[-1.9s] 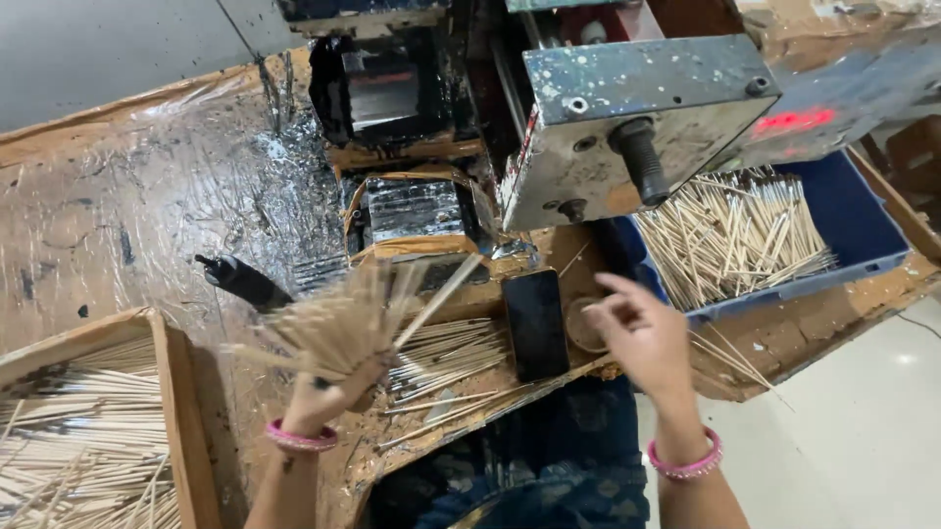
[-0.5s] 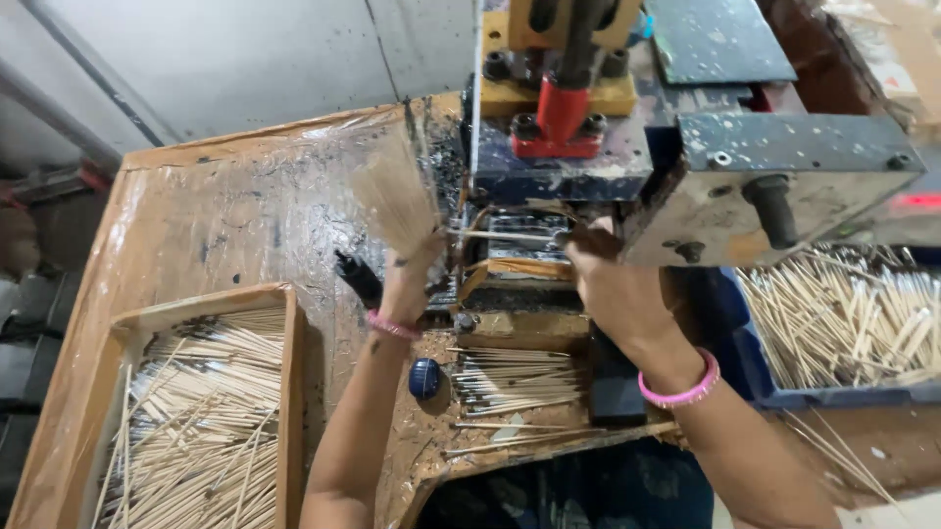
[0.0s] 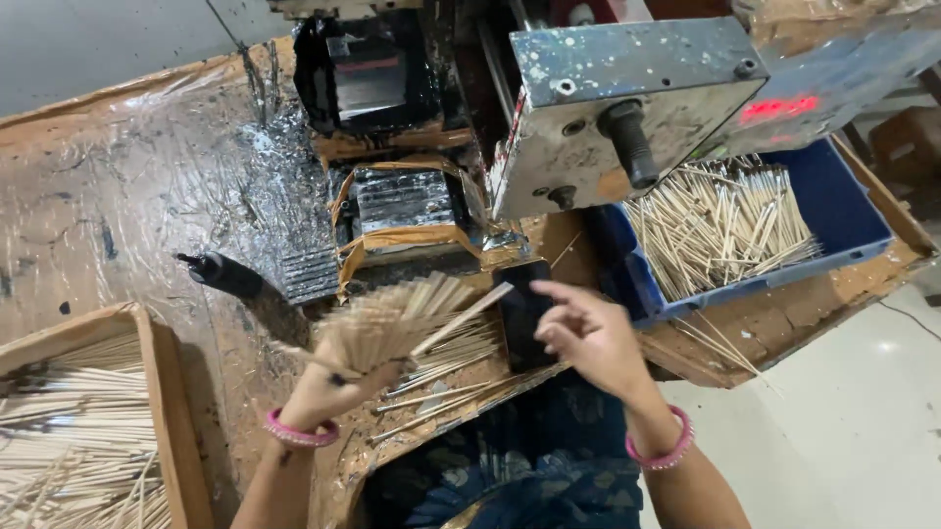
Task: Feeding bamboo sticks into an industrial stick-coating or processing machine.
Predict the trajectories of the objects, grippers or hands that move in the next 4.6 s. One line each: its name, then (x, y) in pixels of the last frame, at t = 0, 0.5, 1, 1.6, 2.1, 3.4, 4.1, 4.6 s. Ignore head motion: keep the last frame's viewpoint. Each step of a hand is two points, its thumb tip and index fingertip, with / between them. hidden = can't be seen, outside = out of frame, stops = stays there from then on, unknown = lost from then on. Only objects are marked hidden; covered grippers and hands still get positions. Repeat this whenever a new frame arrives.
bundle of bamboo sticks: (379, 326) (192, 162) (195, 235) (165, 318) (143, 191) (194, 291) (186, 238) (208, 134)
bamboo stick: (462, 319) (352, 208) (350, 242) (363, 281) (331, 206) (495, 222) hidden hidden
bamboo stick: hidden hidden hidden hidden hidden hidden (352, 272) (348, 184)
left hand: (383, 364)/(383, 341) (276, 206)/(278, 197) (270, 263)/(279, 259) (258, 317)/(262, 318) (255, 213)/(254, 208) (261, 296)/(286, 298) (263, 280)/(264, 257) (277, 180)/(286, 174)
right hand: (549, 325)/(544, 289) (433, 221)/(398, 197) (451, 241)/(416, 221) (450, 274)/(426, 259) (422, 209)/(392, 189) (550, 253)/(543, 236) (427, 268)/(404, 247) (428, 209)/(401, 172)

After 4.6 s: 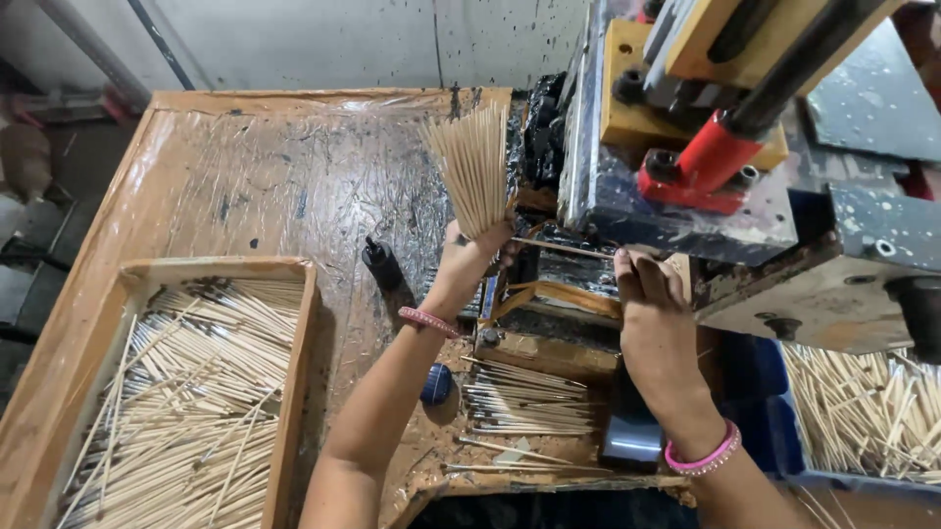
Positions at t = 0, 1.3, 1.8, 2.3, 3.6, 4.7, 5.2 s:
bundle of bamboo sticks: (472, 170) (468, 293) (466, 169) (458, 171) (459, 163) (434, 316) (491, 257)
bamboo stick: hidden (569, 358) (567, 239) (572, 238) hidden hidden hidden
bamboo stick: hidden hidden hidden hidden hidden (541, 322) (574, 300)
left hand: (508, 224)/(513, 220) (490, 348)/(495, 327) (507, 219)/(512, 210) (501, 222)/(503, 216) (498, 211)/(500, 221) (479, 350)/(485, 339) (490, 311)/(497, 277)
right hand: (633, 297)/(621, 256) (641, 373)/(634, 357) (633, 285)/(622, 248) (637, 271)/(629, 249) (621, 278)/(609, 244) (759, 416)/(769, 391) (619, 303)/(611, 284)

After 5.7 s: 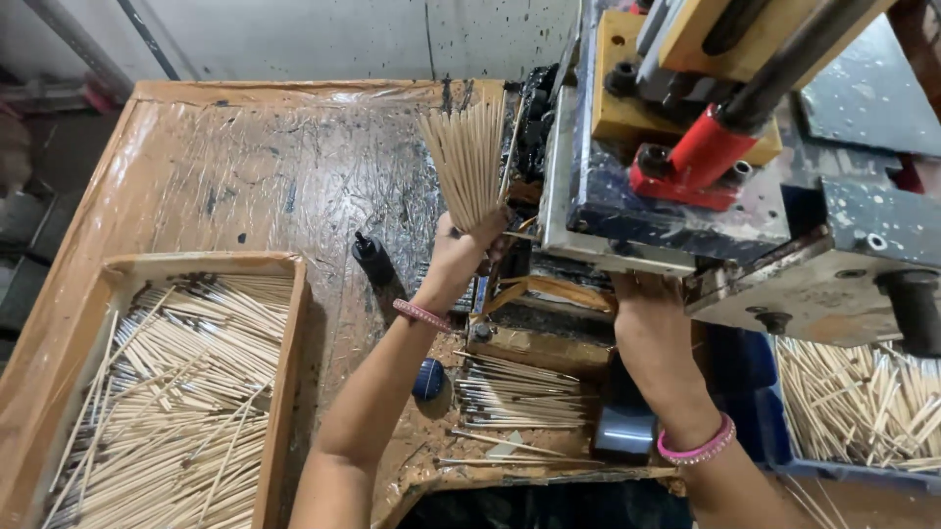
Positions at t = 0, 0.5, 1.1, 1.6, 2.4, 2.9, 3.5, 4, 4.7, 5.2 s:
bundle of bamboo sticks: (466, 168) (420, 238) (555, 368) (448, 171) (401, 237) (556, 350) (449, 172) (438, 183) (559, 358) (453, 166)
bamboo stick: (526, 237) (574, 313) hidden hidden hidden hidden hidden hidden hidden hidden
bamboo stick: hidden hidden (606, 395) (550, 240) (621, 313) hidden hidden hidden hidden hidden
bamboo stick: hidden hidden hidden hidden hidden (626, 385) (552, 238) (551, 239) hidden hidden
bamboo stick: hidden hidden hidden hidden hidden hidden hidden hidden (622, 385) (552, 235)
left hand: (503, 214)/(505, 220) (463, 275)/(464, 267) (537, 397)/(552, 370) (487, 218)/(493, 210) (450, 275)/(444, 273) (543, 383)/(557, 363) (492, 218)/(496, 216) (479, 236)/(479, 224) (539, 385)/(548, 379) (488, 215)/(492, 212)
right hand: (626, 291)/(616, 256) (658, 349)/(649, 324) (666, 399)/(657, 383) (618, 282)/(600, 248) (710, 358)/(708, 338) (679, 389)/(668, 374) (615, 283)/(606, 248) (627, 267)/(616, 244) (674, 394)/(666, 374) (624, 272)/(605, 240)

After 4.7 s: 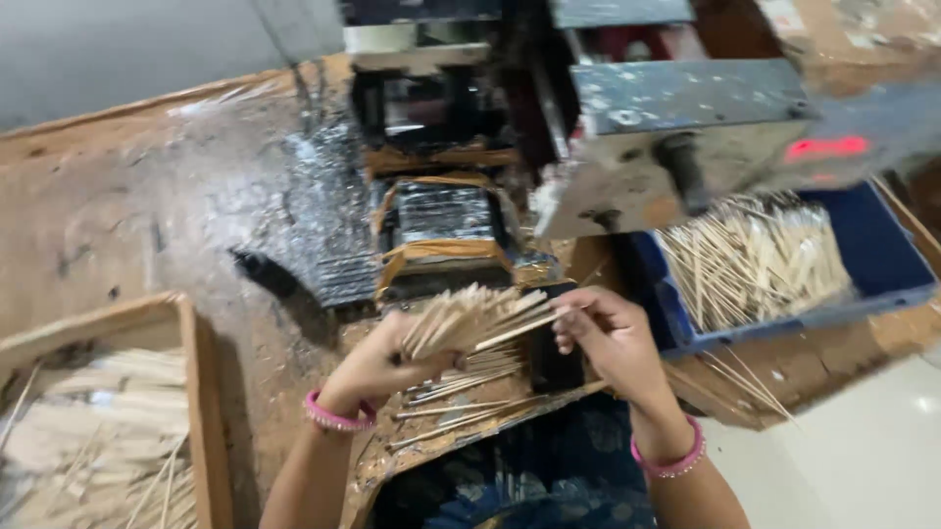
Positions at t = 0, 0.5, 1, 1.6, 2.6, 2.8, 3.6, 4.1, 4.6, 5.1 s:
bundle of bamboo sticks: (453, 322) (291, 158) (290, 155) (240, 343) (293, 144) (290, 144) (419, 314) (248, 160) (293, 142) (259, 244)
bamboo stick: (518, 329) (413, 203) (387, 201) (707, 275) hidden hidden hidden hidden hidden hidden
bamboo stick: hidden hidden hidden (295, 293) (420, 193) (386, 195) hidden hidden hidden hidden
bamboo stick: hidden hidden hidden hidden hidden hidden (491, 299) (399, 202) (385, 192) (581, 232)
left hand: (440, 354)/(447, 345) (347, 199)/(352, 195) (346, 198)/(353, 199) (300, 338)/(308, 339) (355, 186)/(363, 179) (355, 185)/(362, 179) (427, 337)/(436, 322) (332, 192)/(340, 191) (355, 180)/(365, 175) (315, 264)/(325, 268)
right hand: (564, 322)/(556, 306) (487, 221)/(460, 194) (498, 216)/(481, 193) (692, 314)/(708, 297) (496, 226)/(476, 189) (508, 215)/(492, 181) (637, 320)/(639, 291) (487, 218)/(453, 195) (502, 209)/(484, 181) (618, 264)/(618, 244)

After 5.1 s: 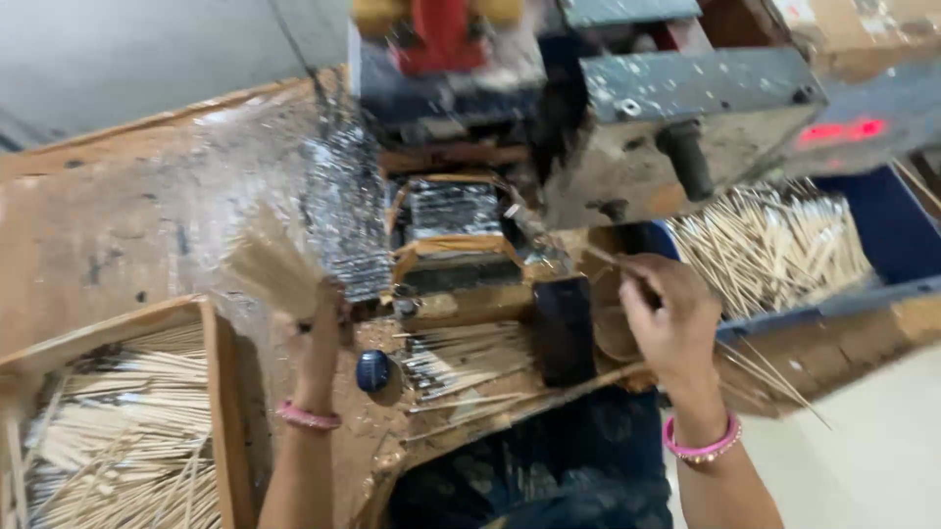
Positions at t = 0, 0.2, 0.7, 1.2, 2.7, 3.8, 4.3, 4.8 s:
bundle of bamboo sticks: (273, 266) (299, 306) (276, 233) (306, 161) (275, 167) (273, 276) (330, 250) (305, 159)
bamboo stick: hidden (359, 274) (429, 268) (430, 203) hidden hidden hidden hidden
bamboo stick: hidden hidden (339, 195) (339, 137) (410, 204) (678, 257) hidden hidden
bamboo stick: hidden hidden hidden hidden (309, 129) (344, 247) (455, 287) (420, 199)
left hand: (327, 284)/(337, 287) (360, 323)/(362, 318) (342, 268)/(345, 256) (364, 198)/(371, 186) (349, 205)/(354, 198) (339, 293)/(345, 297) (381, 292)/(387, 291) (360, 196)/(369, 188)
right hand: (626, 281)/(626, 262) (686, 313)/(704, 289) (502, 272)/(475, 255) (501, 228)/(480, 195) (495, 222)/(462, 195) (679, 278)/(686, 265) (527, 280)/(516, 270) (489, 222)/(470, 193)

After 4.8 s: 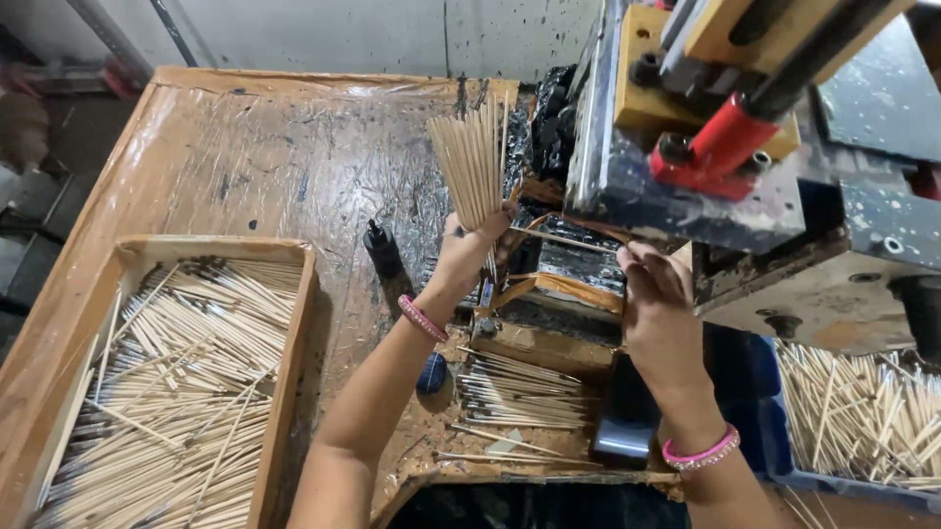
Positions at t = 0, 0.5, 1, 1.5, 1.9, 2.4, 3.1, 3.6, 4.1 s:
bundle of bamboo sticks: (469, 168) (444, 219) (387, 291) (427, 211) (465, 167) (438, 191) (580, 379) (468, 170) (459, 178)
bamboo stick: hidden hidden (466, 288) (541, 293) (569, 241) (559, 246) hidden hidden hidden
bamboo stick: hidden hidden hidden hidden hidden (484, 159) (624, 408) (553, 252) (565, 251)
left hand: (505, 218)/(513, 213) (468, 259)/(470, 262) (428, 313)/(448, 322) (473, 269)/(474, 262) (503, 215)/(514, 212) (484, 236)/(489, 224) (553, 398)/(570, 395) (493, 227)/(493, 237) (500, 214)/(501, 229)
right hand: (629, 288)/(621, 255) (635, 275)/(625, 253) (760, 429)/(782, 409) (624, 330)/(610, 303) (637, 294)/(627, 256) (643, 286)/(637, 265) (670, 411)/(682, 379) (614, 285)/(597, 257) (629, 291)/(619, 264)

